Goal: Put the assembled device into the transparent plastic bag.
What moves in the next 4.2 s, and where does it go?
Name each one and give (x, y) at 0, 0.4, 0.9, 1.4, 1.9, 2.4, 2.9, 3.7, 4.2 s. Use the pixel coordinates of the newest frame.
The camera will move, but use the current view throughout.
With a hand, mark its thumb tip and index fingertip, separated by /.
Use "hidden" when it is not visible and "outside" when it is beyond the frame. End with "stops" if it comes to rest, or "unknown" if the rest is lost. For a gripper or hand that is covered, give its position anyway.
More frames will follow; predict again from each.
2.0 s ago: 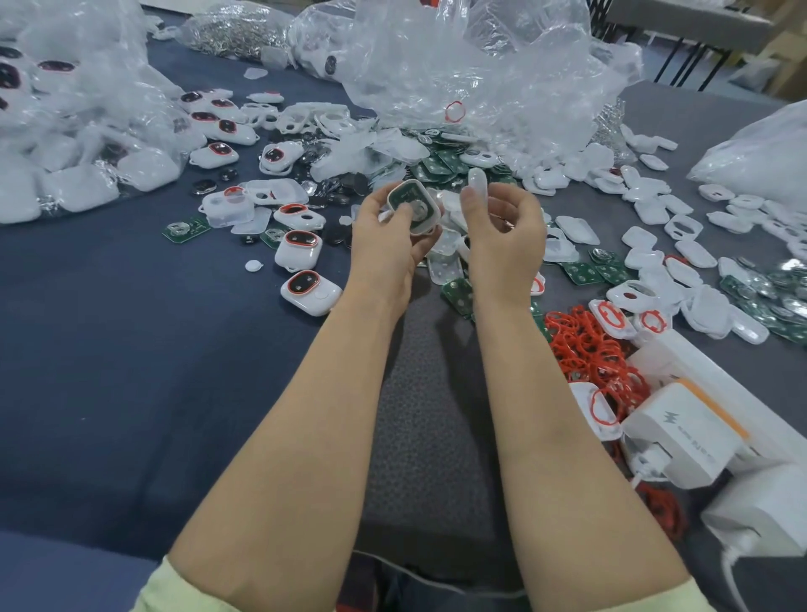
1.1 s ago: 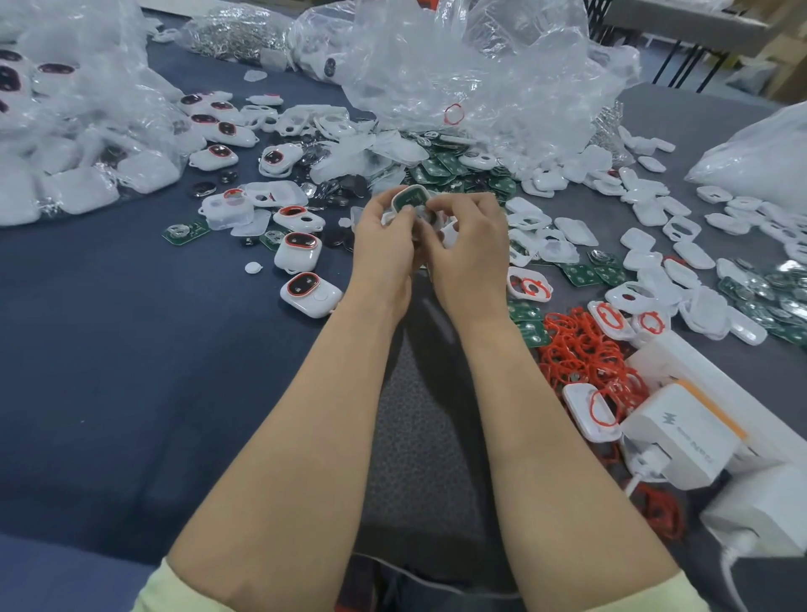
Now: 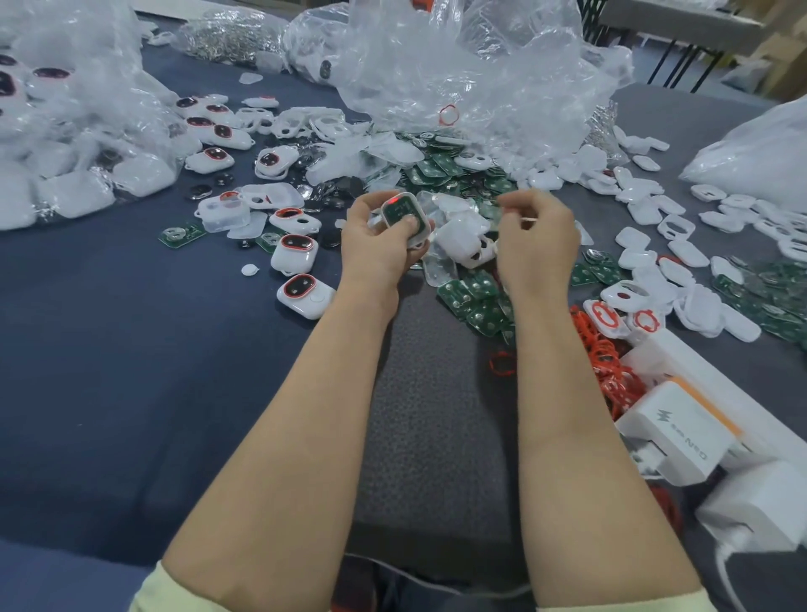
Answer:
white plastic back cover: (462, 236) (459, 236) (470, 189) (458, 202) (455, 204) (456, 203) (454, 202) (467, 179) (427, 183)
left hand: (415, 223)/(402, 199) (413, 223)/(401, 198) (411, 217)/(397, 194) (401, 208)/(402, 194) (402, 213)/(401, 194) (412, 214)/(405, 191) (411, 218)/(405, 195) (362, 189)/(394, 194) (355, 189)/(400, 195)
right hand: (515, 210)/(498, 196) (439, 243)/(458, 224) (477, 185)/(472, 194) (467, 198)/(458, 207) (462, 198)/(456, 210) (461, 197)/(456, 209) (462, 195)/(454, 206) (482, 180)/(456, 190) (424, 200)/(439, 192)

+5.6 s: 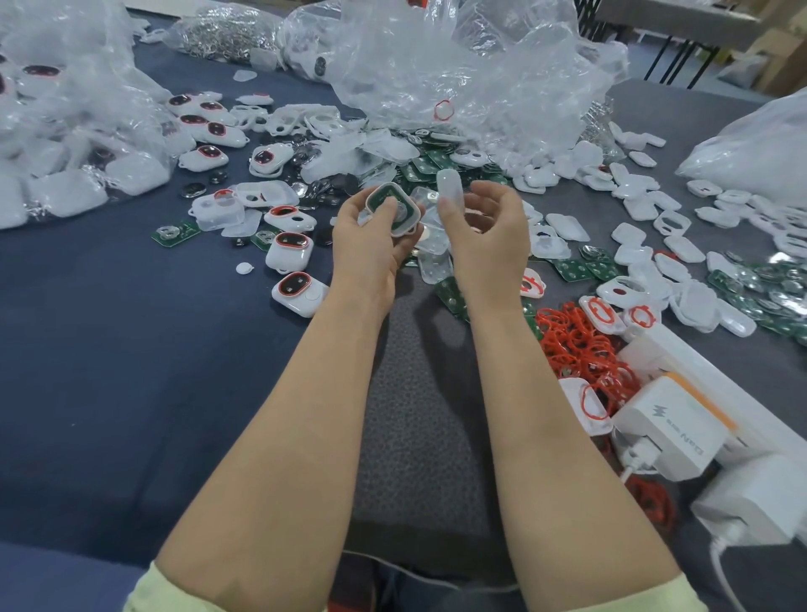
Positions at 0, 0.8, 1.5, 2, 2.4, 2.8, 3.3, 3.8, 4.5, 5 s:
white device shell with green circuit board: (393, 208) (391, 208) (391, 209) (388, 210) (391, 211) (394, 210) (401, 210) (398, 208) (434, 228) (429, 230)
white plastic back cover: (450, 193) (437, 186) (434, 193) (442, 198) (435, 193) (397, 204) (402, 207) (398, 204) (434, 227) (429, 229)
left hand: (396, 205)/(387, 191) (395, 207)/(382, 188) (385, 201)/(381, 191) (387, 205)/(378, 191) (376, 197)/(380, 193) (343, 190)/(390, 191) (377, 203)/(393, 192) (393, 194)/(393, 192) (435, 213)/(442, 202) (408, 209)/(419, 206)
right hand: (440, 194)/(468, 188) (427, 192)/(463, 174) (424, 210)/(457, 179) (438, 210)/(470, 171) (421, 201)/(462, 171) (389, 217)/(415, 196) (392, 218)/(409, 198) (395, 218)/(403, 199) (440, 213)/(440, 212) (433, 215)/(434, 213)

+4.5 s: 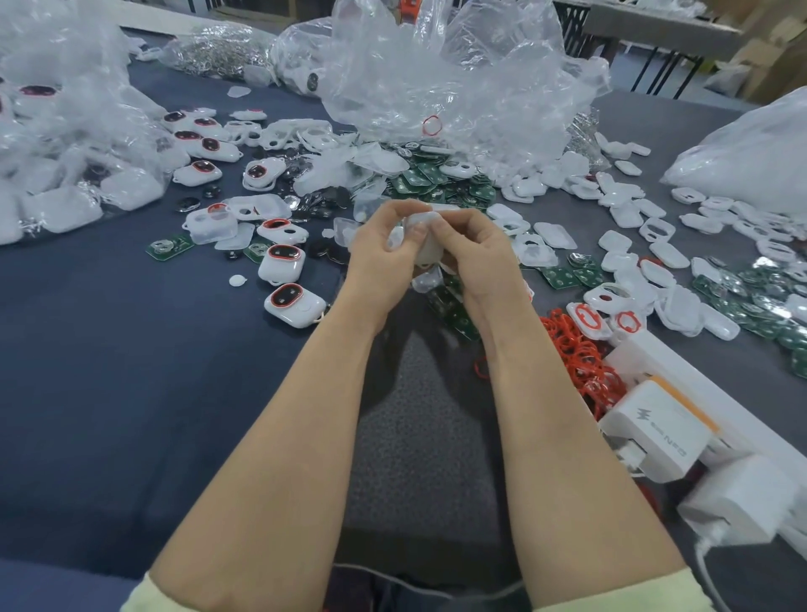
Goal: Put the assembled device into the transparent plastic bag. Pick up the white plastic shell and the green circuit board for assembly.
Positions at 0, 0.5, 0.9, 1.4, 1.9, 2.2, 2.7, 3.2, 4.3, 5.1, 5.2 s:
white device shell with green circuit board: (422, 238) (418, 241) (425, 218) (433, 214) (446, 231) (425, 232) (414, 219) (429, 218) (421, 224) stops
white plastic back cover: (422, 237) (418, 239) (425, 216) (433, 213) (446, 229) (425, 230) (414, 218) (429, 217) hidden hidden hidden
left hand: (423, 224)/(430, 213) (397, 220)/(408, 217) (414, 211)/(412, 207) (421, 223)/(427, 230) (432, 231)/(439, 237) (413, 225)/(414, 219) (400, 215)/(398, 209) (424, 223)/(419, 240) (408, 223)/(413, 220) (418, 218)/(419, 215) (414, 216)/(415, 217)
right hand: (429, 224)/(428, 223) (421, 225)/(422, 224) (423, 240)/(430, 240) (430, 236)/(432, 235) (449, 216)/(447, 217) (439, 220)/(428, 221) (429, 229)/(418, 235) (439, 218)/(430, 226) (429, 230)/(435, 208) (435, 218)/(434, 214) (432, 219)/(431, 215)

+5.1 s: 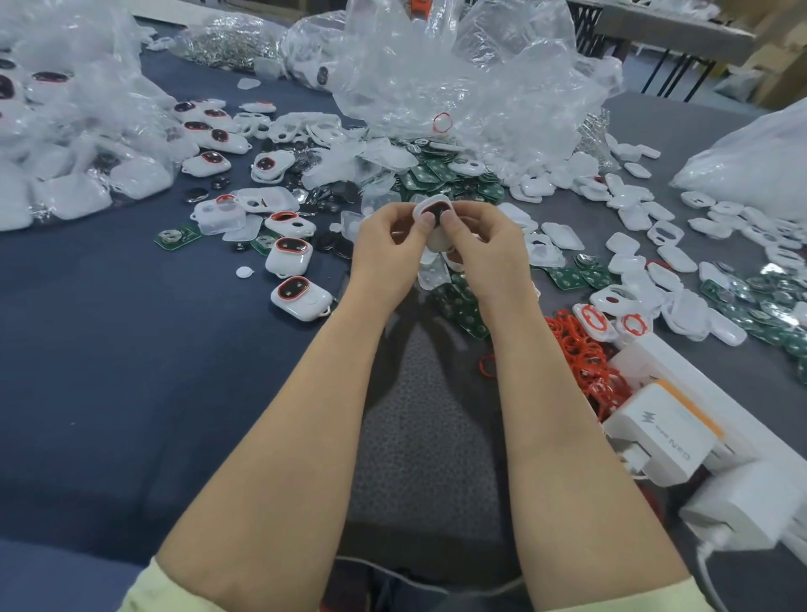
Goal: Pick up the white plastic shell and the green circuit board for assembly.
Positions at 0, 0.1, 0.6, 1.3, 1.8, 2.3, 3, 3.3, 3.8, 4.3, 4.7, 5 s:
white device shell with green circuit board: (434, 221) (431, 221) (431, 221) (437, 217) (428, 220) (436, 219) (431, 220) (427, 211) (86, 72) hidden hidden hidden
left hand: (427, 213)/(428, 211) (423, 212)/(424, 212) (423, 213)/(420, 211) (429, 214)/(427, 208) (419, 211)/(419, 208) (425, 216)/(430, 206) (418, 214)/(425, 206) (412, 203)/(419, 200) (57, 91)/(47, 90) (84, 149)/(89, 142) (174, 166)/(176, 151) (241, 174)/(243, 159)
right hand: (444, 214)/(443, 209) (441, 215)/(440, 211) (437, 217)/(434, 211) (439, 213)/(434, 206) (434, 222)/(421, 211) (436, 219)/(434, 211) (422, 234)/(421, 230) (421, 225)/(415, 219) (77, 85)/(97, 85) (232, 151)/(210, 136) (289, 196)/(270, 188) (366, 224)/(349, 222)

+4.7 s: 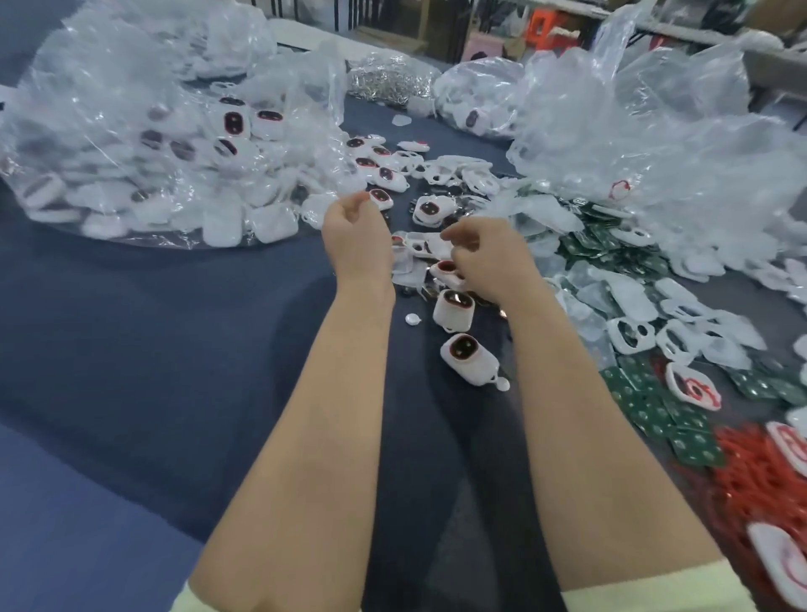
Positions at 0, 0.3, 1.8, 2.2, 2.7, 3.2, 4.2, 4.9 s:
white front shell with oval opening: hidden hidden (586, 293) (619, 290) (584, 289) (596, 295) (594, 290) (591, 288)
red oval ring: hidden hidden hidden hidden hidden hidden (625, 335) (633, 310)
bunch of red rings: (760, 469) (760, 469) (760, 469) (760, 469) (715, 439) (669, 401) (612, 368) (612, 368)
left hand: (371, 212)/(374, 198) (430, 227)/(435, 214) (554, 289)/(572, 279) (613, 277)/(610, 281) (570, 267)/(582, 284) (587, 267)/(601, 288) (585, 268)/(593, 283) (584, 272)/(599, 282)
right hand: (462, 250)/(442, 238) (537, 290)/(520, 286) (592, 316)/(584, 297) (679, 281)/(666, 261) (601, 330)/(642, 331) (685, 376)/(703, 362) (637, 337)/(615, 323) (641, 310)/(636, 290)

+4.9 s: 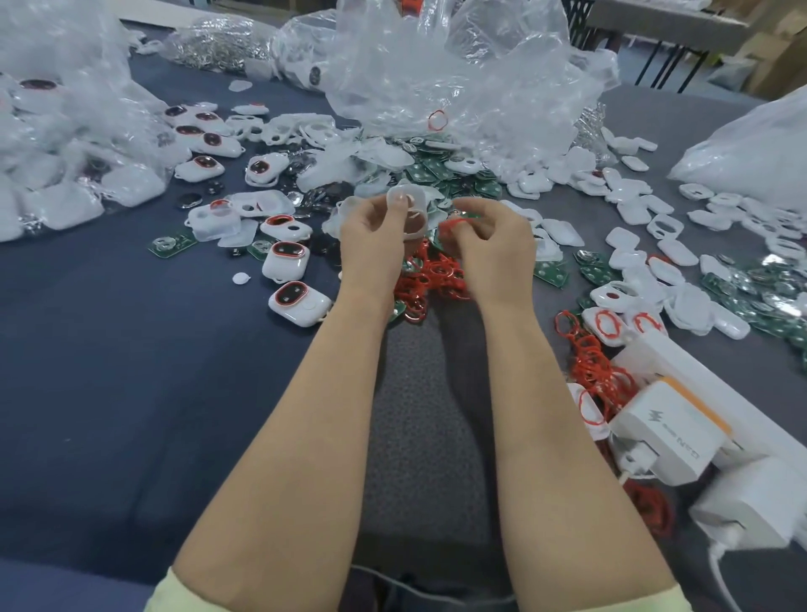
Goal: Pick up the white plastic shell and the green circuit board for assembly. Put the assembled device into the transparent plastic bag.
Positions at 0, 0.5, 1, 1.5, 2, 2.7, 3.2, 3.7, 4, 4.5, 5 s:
white front shell with oval opening: (407, 212) (424, 214) (393, 207) (412, 199) (417, 196) (429, 203) (438, 206) stops
red oval ring: (451, 227) (441, 214) (430, 201) (433, 198) (445, 200) (432, 213) (441, 217) (439, 219) stops
left hand: (400, 199)/(410, 204) (457, 219)/(446, 228) (419, 205)/(406, 222) (412, 205)/(423, 216) (409, 204)/(430, 208) (415, 211)/(436, 212) (427, 209)/(445, 215) (420, 214)/(444, 220) (418, 211)/(424, 205) (432, 204)/(428, 208) (416, 211)/(421, 206)
right hand: (458, 226)/(450, 208) (458, 216)/(443, 212) (426, 212)/(418, 204) (433, 213)/(428, 208) (446, 205)/(460, 200) (446, 208)/(440, 199) (455, 213)/(449, 208) stops

